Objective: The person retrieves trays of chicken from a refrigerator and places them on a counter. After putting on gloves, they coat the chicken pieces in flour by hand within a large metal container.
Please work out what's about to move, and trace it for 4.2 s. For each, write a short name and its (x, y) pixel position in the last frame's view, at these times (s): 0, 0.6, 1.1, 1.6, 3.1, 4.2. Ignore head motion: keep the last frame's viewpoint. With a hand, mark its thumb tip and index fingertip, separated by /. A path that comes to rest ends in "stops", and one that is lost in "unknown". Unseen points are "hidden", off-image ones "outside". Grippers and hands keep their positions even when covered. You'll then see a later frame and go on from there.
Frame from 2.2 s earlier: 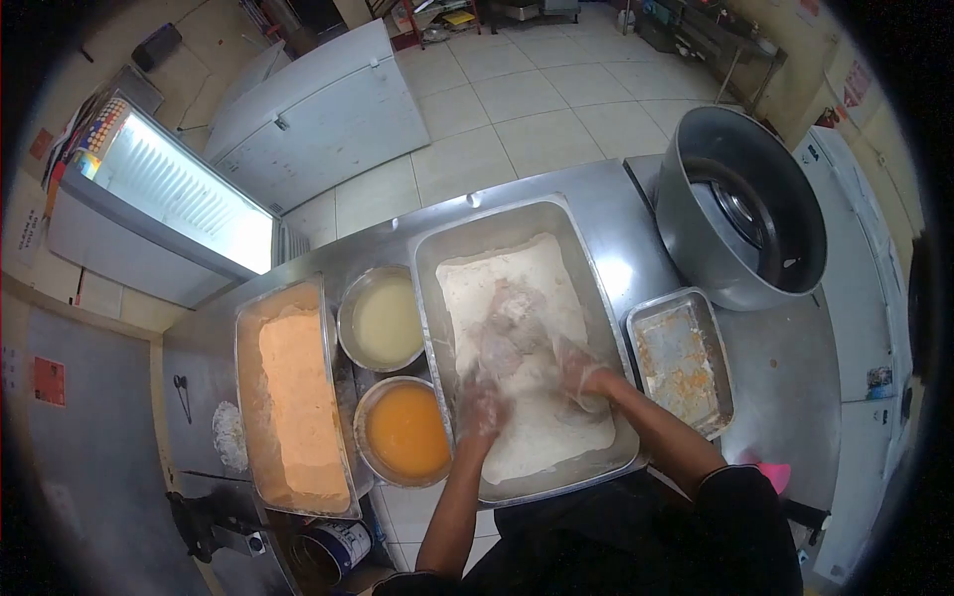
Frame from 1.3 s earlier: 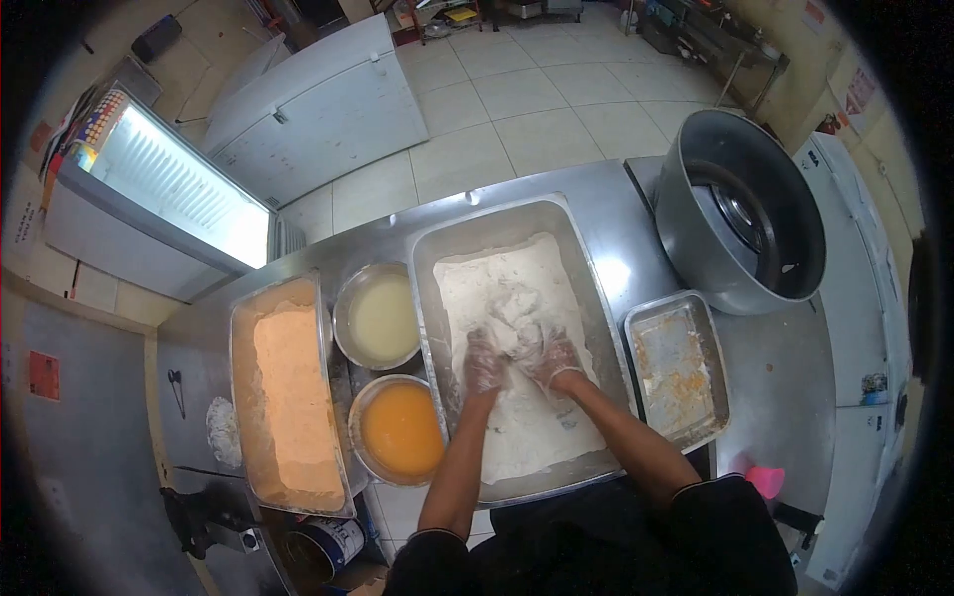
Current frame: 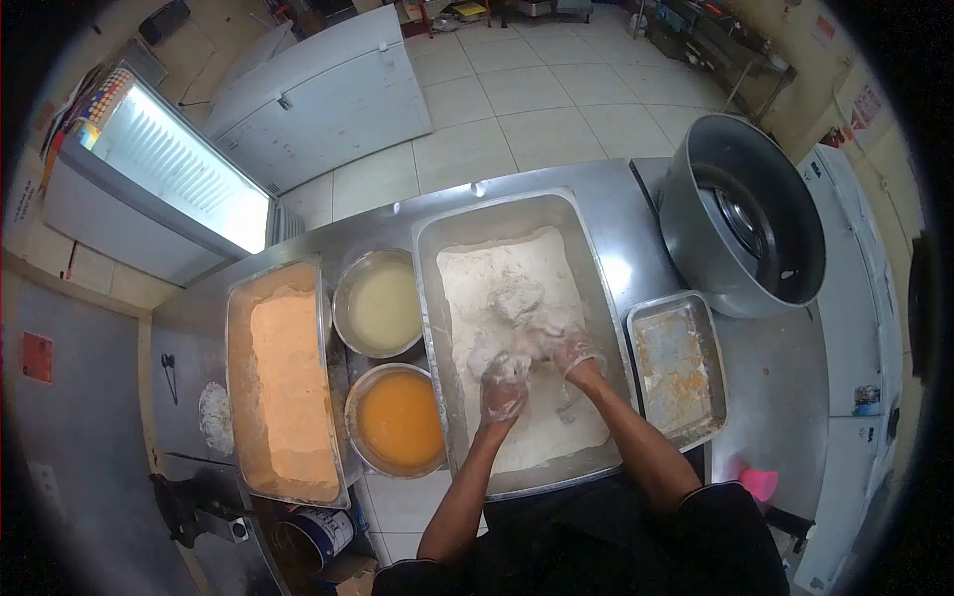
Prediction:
flour-coated chicken piece: (543, 328) (526, 359) (526, 359) (534, 340) hidden (535, 367)
left hand: (519, 377)/(519, 362) (509, 438)/(497, 429) (515, 406)/(509, 394) (506, 378)/(494, 356) (481, 388)/(481, 376) (542, 402)/(538, 394)
right hand: (547, 340)/(551, 323) (567, 415)/(570, 397) (532, 406)/(523, 375) (552, 367)/(556, 353) (516, 466)/(513, 448) (532, 373)/(533, 360)

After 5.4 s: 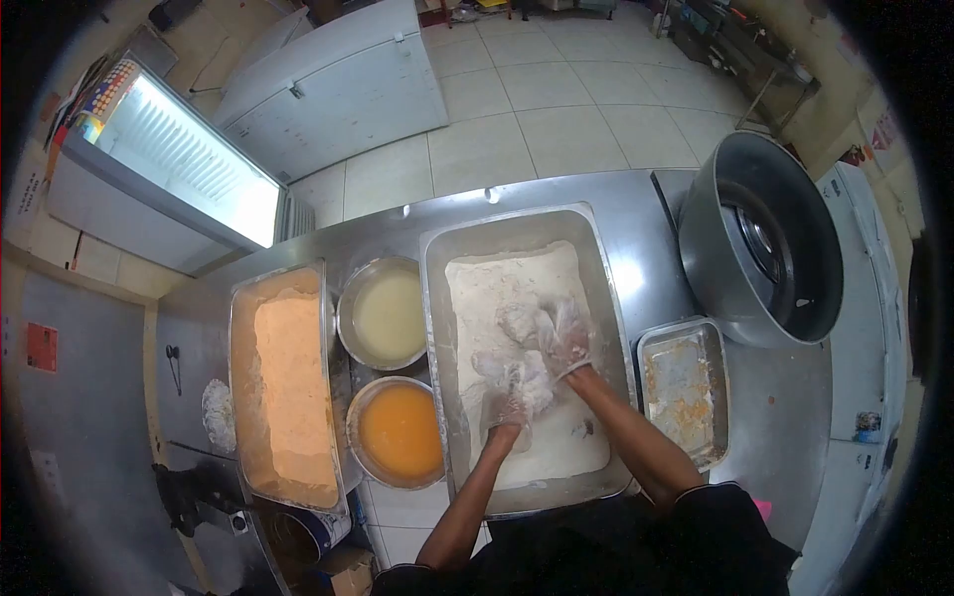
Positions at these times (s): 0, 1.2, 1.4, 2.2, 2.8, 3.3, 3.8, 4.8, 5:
flour-coated chicken piece: (526, 322) (477, 288) (477, 288) (477, 288) (483, 281) (492, 328) (490, 349) (514, 335) (514, 335)
flour-coated chicken piece: (532, 387) (515, 374) (518, 382) (529, 276) stops
flour-coated chicken piece: (496, 368) (484, 400) hidden hidden hidden hidden hidden hidden hidden
left hand: (524, 397)/(515, 380) (523, 415)/(490, 392) (507, 424)/(489, 403) (500, 462)/(496, 453) (496, 450)/(493, 442) (496, 449)/(496, 439) (497, 447)/(496, 436) (499, 456)/(497, 449) (500, 457)/(498, 450)
right hand: (531, 332)/(540, 307) (518, 381)/(517, 353) (525, 387)/(527, 372) (510, 424)/(492, 411) (476, 310)/(481, 299) (490, 343)/(495, 331) (492, 359)/(485, 344) (527, 404)/(518, 386) (491, 416)/(476, 377)

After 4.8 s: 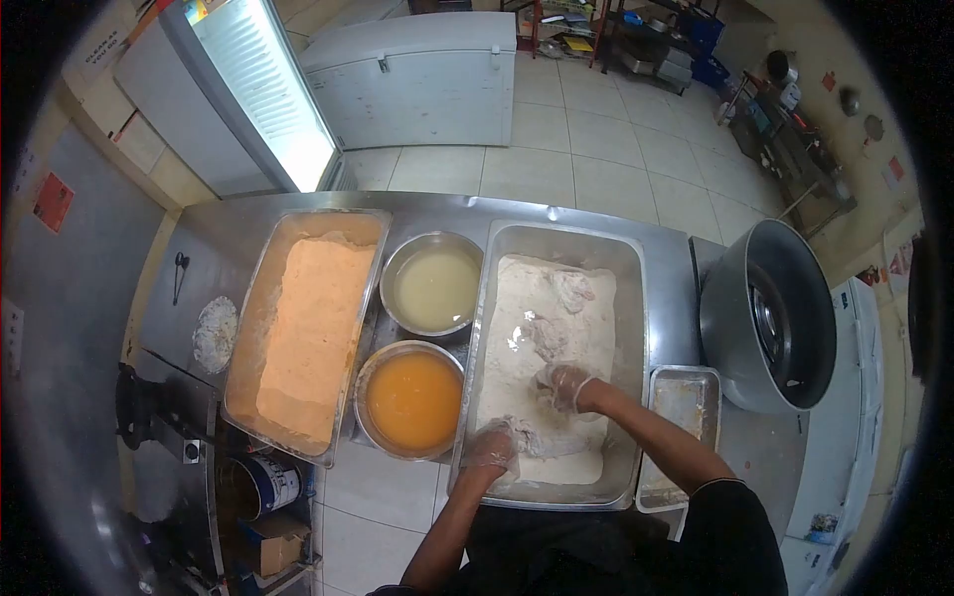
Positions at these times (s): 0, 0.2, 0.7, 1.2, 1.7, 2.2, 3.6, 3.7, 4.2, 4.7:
flour-coated chicken piece: (547, 337) (547, 337) (547, 337) (532, 367) (554, 354) (575, 341) stops
flour-coated chicken piece: (571, 289) (571, 289) (571, 289) (571, 289) (591, 298) (514, 344) (536, 328) stops
left hand: (507, 444)/(504, 439) (506, 446)/(504, 440) (516, 451)/(511, 447) (529, 448)/(528, 434) (516, 423)/(507, 410) (511, 414)/(510, 406) (532, 467)/(531, 459) (536, 460)/(534, 451) (522, 462)/(520, 451) (522, 461)/(520, 450)
right hand: (548, 399)/(542, 382) (513, 401)/(509, 362) (524, 416)/(520, 411) (537, 382)/(531, 356) (586, 316)/(588, 299) (518, 356)/(517, 343) (499, 431)/(494, 432) (510, 402)/(499, 399) (527, 335)/(528, 312) (527, 329)/(529, 322)

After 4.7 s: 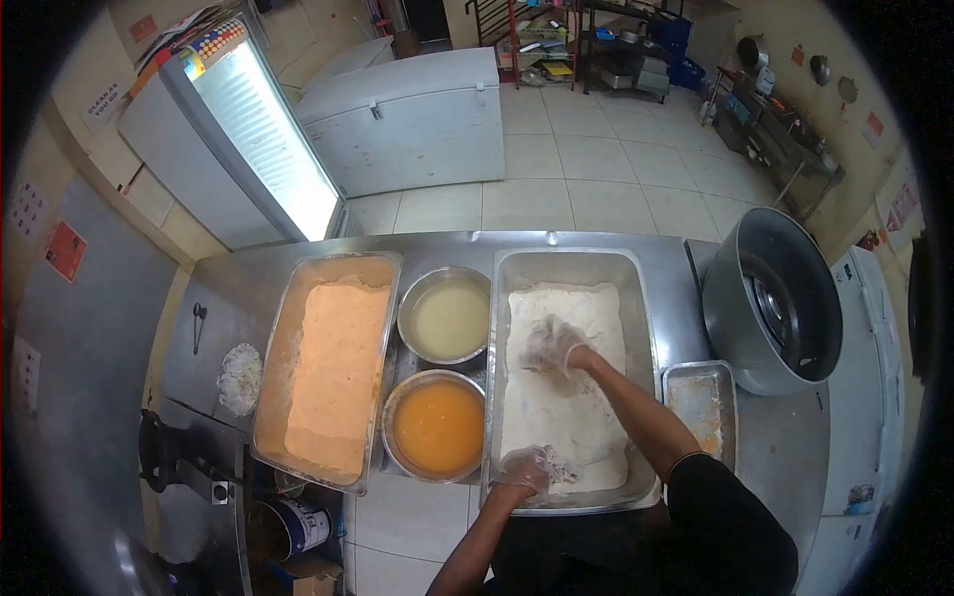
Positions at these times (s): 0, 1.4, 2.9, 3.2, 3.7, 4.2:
flour-coated chicken piece: (586, 354) (586, 354) hidden hidden (574, 377) (563, 370)
flour-coated chicken piece: (546, 346) (545, 322) (556, 352) (575, 303) (556, 334) (556, 334)
right hand: (539, 348)/(541, 341) (556, 436)/(551, 430) (549, 352)/(555, 349) (565, 315)/(563, 297) (572, 394)/(575, 379) (561, 379)/(564, 370)

